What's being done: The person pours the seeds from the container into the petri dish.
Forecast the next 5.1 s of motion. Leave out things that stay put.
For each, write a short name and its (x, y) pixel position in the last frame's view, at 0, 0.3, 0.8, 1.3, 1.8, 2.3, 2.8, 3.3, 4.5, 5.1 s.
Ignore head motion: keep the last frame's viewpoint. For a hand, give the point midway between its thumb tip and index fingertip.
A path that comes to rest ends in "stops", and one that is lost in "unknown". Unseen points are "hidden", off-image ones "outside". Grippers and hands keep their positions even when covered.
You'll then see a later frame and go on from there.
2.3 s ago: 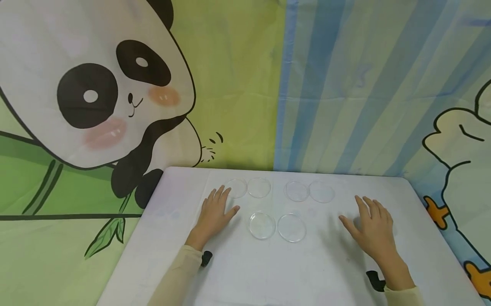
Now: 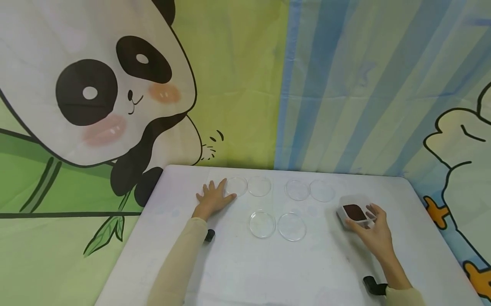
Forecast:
clear plastic seed container: (353, 213) (343, 208) (319, 195) (291, 183) (269, 176) (256, 176) (249, 176) (247, 177) stops
right hand: (360, 213) (348, 206) (321, 194) (292, 182) (269, 176) (255, 176) (249, 176) (246, 177) stops

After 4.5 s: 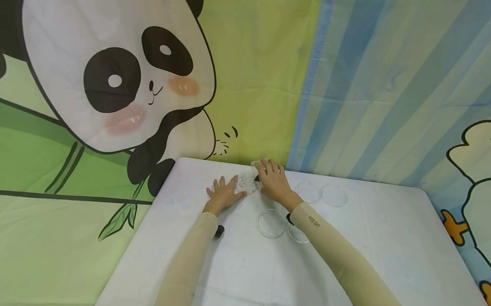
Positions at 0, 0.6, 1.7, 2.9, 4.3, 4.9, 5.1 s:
clear plastic seed container: (259, 175) (259, 175) (260, 176) (276, 181) (332, 198) (359, 202) (367, 203)
right hand: (257, 177) (256, 177) (258, 176) (279, 178) (340, 196) (369, 200) (377, 200)

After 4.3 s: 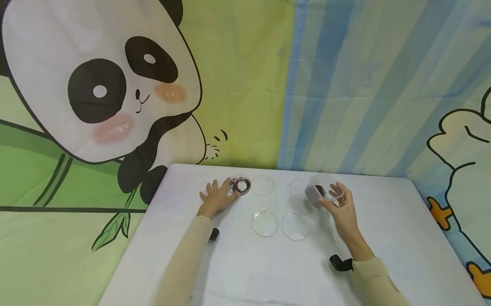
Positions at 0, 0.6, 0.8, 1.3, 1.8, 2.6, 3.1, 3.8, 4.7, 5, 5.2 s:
clear plastic seed container: (321, 193) (347, 195) (354, 195) (368, 198) (371, 204) stops
right hand: (328, 191) (356, 192) (364, 193) (376, 195) (381, 201) (381, 203) (389, 193) (356, 177) (293, 175) (280, 177) (272, 180)

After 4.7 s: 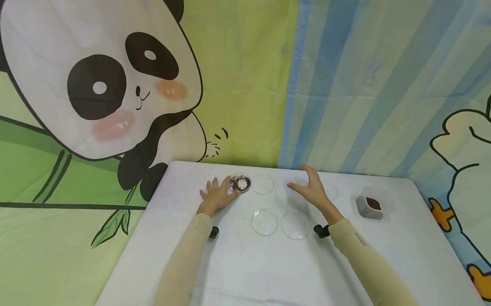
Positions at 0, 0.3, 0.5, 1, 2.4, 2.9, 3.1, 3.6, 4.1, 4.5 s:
clear petri dish lid: (262, 184) (262, 184) (262, 184) (262, 184) (261, 185) (258, 181) (256, 180) (249, 176) (242, 176) (240, 178)
right hand: (294, 174) (280, 176) (273, 179) (266, 184) (264, 183) (259, 179) (256, 178) (249, 175) (240, 175) (236, 175)

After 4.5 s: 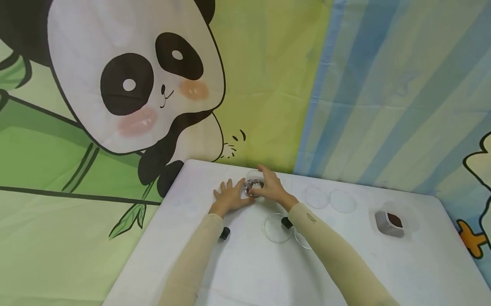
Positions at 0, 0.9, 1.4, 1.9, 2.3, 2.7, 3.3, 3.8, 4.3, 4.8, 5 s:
left hand: (247, 189) (244, 193) (244, 193) (244, 193) (245, 192) (253, 208) (269, 238) (281, 225) (296, 204) (307, 195) (308, 194)
right hand: (252, 179) (247, 183) (248, 183) (250, 183) (263, 182) (285, 198) (317, 230) (347, 230) (385, 229) (407, 224) (405, 224)

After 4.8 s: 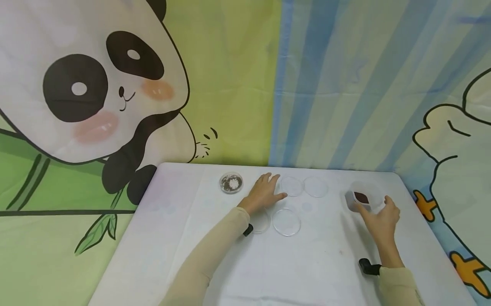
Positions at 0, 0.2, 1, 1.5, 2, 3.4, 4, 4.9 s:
clear plastic seed container: (359, 200) (359, 200) (359, 199) (357, 198) (347, 192) (315, 182) (310, 182) (307, 181)
right hand: (372, 201) (371, 200) (369, 199) (365, 196) (351, 189) (315, 182) (309, 181) (307, 181)

